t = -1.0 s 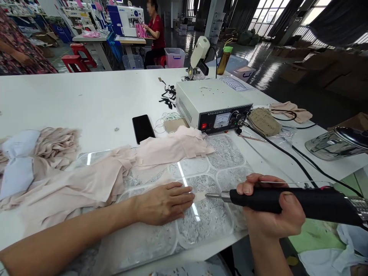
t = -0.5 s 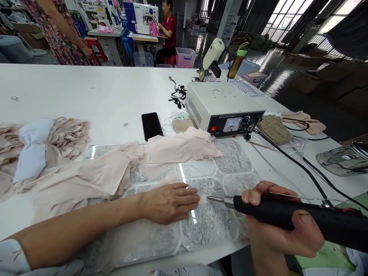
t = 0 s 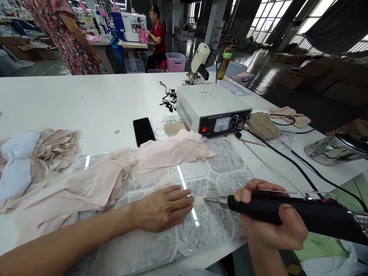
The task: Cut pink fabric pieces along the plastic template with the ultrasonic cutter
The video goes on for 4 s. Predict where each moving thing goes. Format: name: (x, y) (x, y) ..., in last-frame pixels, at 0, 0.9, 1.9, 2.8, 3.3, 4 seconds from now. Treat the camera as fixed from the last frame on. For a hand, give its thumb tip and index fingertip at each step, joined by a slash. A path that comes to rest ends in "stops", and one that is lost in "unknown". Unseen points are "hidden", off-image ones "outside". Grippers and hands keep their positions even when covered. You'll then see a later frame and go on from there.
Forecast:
black handheld ultrasonic cutter: (293, 212) (277, 206) (278, 214) (292, 215) (308, 203) (304, 197)
sheer pink fabric piece: (140, 234) (139, 236) (139, 238) (137, 234) (147, 218) (148, 211)
left hand: (185, 221)/(192, 208) (185, 222)/(193, 209) (185, 222)/(194, 209) (185, 212)/(195, 207) (187, 204)/(194, 204) (186, 206)/(187, 205)
right hand: (282, 207)/(262, 190) (266, 201)/(247, 188) (270, 210)/(250, 196) (270, 203)/(260, 193) (275, 191)/(262, 182) (275, 186)/(263, 178)

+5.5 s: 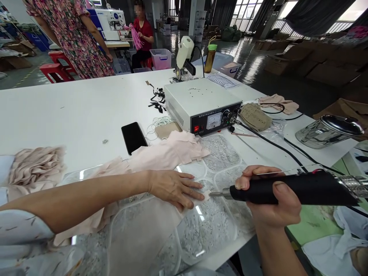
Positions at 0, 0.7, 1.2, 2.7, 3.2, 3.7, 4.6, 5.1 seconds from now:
black handheld ultrasonic cutter: (290, 190) (291, 190) (292, 199) (289, 197) (281, 203) (274, 202) (289, 208) (281, 206)
sheer pink fabric piece: (148, 225) (149, 225) (148, 228) (148, 226) (146, 231) (146, 232) (146, 228) (146, 228)
right hand: (273, 181)/(257, 174) (274, 184)/(258, 174) (284, 194)/(261, 179) (272, 190)/(256, 177) (282, 202)/(257, 185) (270, 201)/(248, 185) (267, 204)/(248, 189) (259, 201)/(241, 188)

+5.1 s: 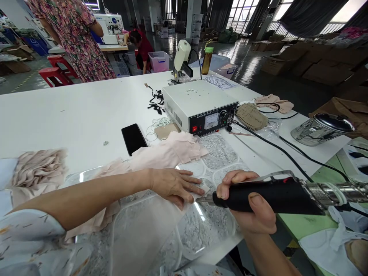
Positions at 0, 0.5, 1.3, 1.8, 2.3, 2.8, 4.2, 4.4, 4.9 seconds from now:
black handheld ultrasonic cutter: (271, 197) (275, 200) (286, 193) (302, 196) (302, 191) (302, 189) (298, 186) (298, 186) (293, 188)
sheer pink fabric piece: (147, 225) (147, 226) (150, 227) (159, 233) (164, 222) (164, 218) (169, 214) (167, 214) (160, 220)
left hand: (182, 210)/(187, 208) (181, 209)/(187, 206) (184, 209)/(183, 208) (191, 208)/(194, 209) (190, 204)/(194, 203) (192, 208)/(187, 207) (195, 208)/(191, 206) (193, 210)/(188, 207) (190, 211)/(189, 212)
right hand: (252, 194)/(237, 183) (253, 195)/(240, 185) (256, 186)/(248, 179) (269, 190)/(255, 181) (267, 186)/(254, 176) (267, 184)/(253, 175) (267, 180)/(254, 171) (266, 179)/(253, 171) (268, 184)/(252, 174)

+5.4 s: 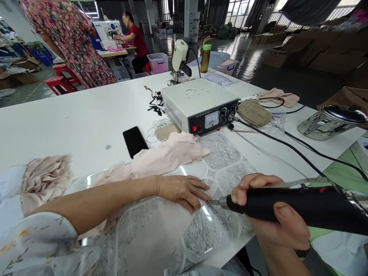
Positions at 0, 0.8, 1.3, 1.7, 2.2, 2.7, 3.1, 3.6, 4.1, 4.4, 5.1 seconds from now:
black handheld ultrasonic cutter: (293, 205) (287, 202) (284, 208) (282, 212) (273, 213) (272, 220) (268, 216) (342, 246) outside (351, 241) (347, 244)
sheer pink fabric piece: (161, 225) (161, 224) (160, 226) (159, 228) (158, 230) (157, 231) (157, 232) (160, 242) (182, 225) (180, 220) (196, 233)
left hand: (197, 215)/(194, 215) (194, 214)/(195, 215) (195, 214)/(196, 216) (197, 217)/(196, 218) (194, 216)/(194, 215) (193, 214)/(193, 216) (193, 215)/(192, 218) (195, 200)/(195, 198) (200, 229)/(206, 218) (186, 228)/(201, 224) (193, 236)/(205, 220)
right hand: (281, 205)/(259, 187) (264, 200)/(249, 189) (265, 205)/(249, 192) (260, 209)/(245, 197) (254, 209)/(240, 199) (254, 216)/(237, 203) (250, 216)/(234, 204) (360, 245)/(330, 223) (336, 237)/(310, 213) (328, 231)/(300, 212) (333, 237)/(304, 215)

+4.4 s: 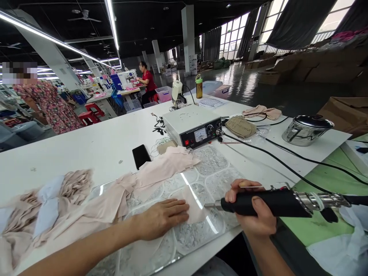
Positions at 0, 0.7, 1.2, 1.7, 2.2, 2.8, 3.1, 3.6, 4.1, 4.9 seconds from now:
black handheld ultrasonic cutter: (269, 204) (276, 211) (268, 209) (273, 208) (273, 205) (260, 197) (257, 196) (252, 195) (250, 198) (245, 197)
sheer pink fabric piece: (173, 215) (184, 225) (184, 225) (185, 228) (186, 225) (186, 225) (187, 223) (188, 225) (185, 226) (184, 228)
left hand: (177, 221)/(190, 219) (182, 228)/(192, 215) (185, 223)/(193, 215) (194, 203)/(195, 206) (194, 200)/(196, 204) (193, 204)/(197, 207) (192, 206)/(201, 203) (191, 207)/(200, 202) (191, 206)/(197, 202) (192, 207)/(195, 201)
right hand: (257, 200)/(244, 190) (269, 208)/(252, 196) (267, 207)/(250, 194) (268, 206)/(252, 194) (265, 201)/(250, 188) (251, 194)/(238, 184) (249, 193)/(236, 184) stops

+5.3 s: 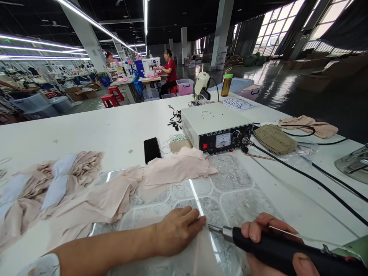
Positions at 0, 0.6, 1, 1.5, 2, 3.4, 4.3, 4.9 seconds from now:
black handheld ultrasonic cutter: (293, 253) (302, 256) (298, 252) (292, 250) (295, 248) outside (325, 270) (311, 259)
left hand: (199, 226)/(206, 219) (198, 228)/(206, 218) (198, 227)/(206, 219) (200, 226)/(206, 219) (201, 225)/(205, 219) (202, 227)/(210, 222) (199, 232)/(208, 228) (199, 232)/(208, 227)
right hand: (301, 248)/(273, 226) (308, 256)/(281, 228) (305, 250)/(279, 224) (299, 246)/(277, 226) (288, 237)/(272, 223) (312, 263)/(285, 242) (313, 261)/(289, 237) (294, 247)/(278, 236)

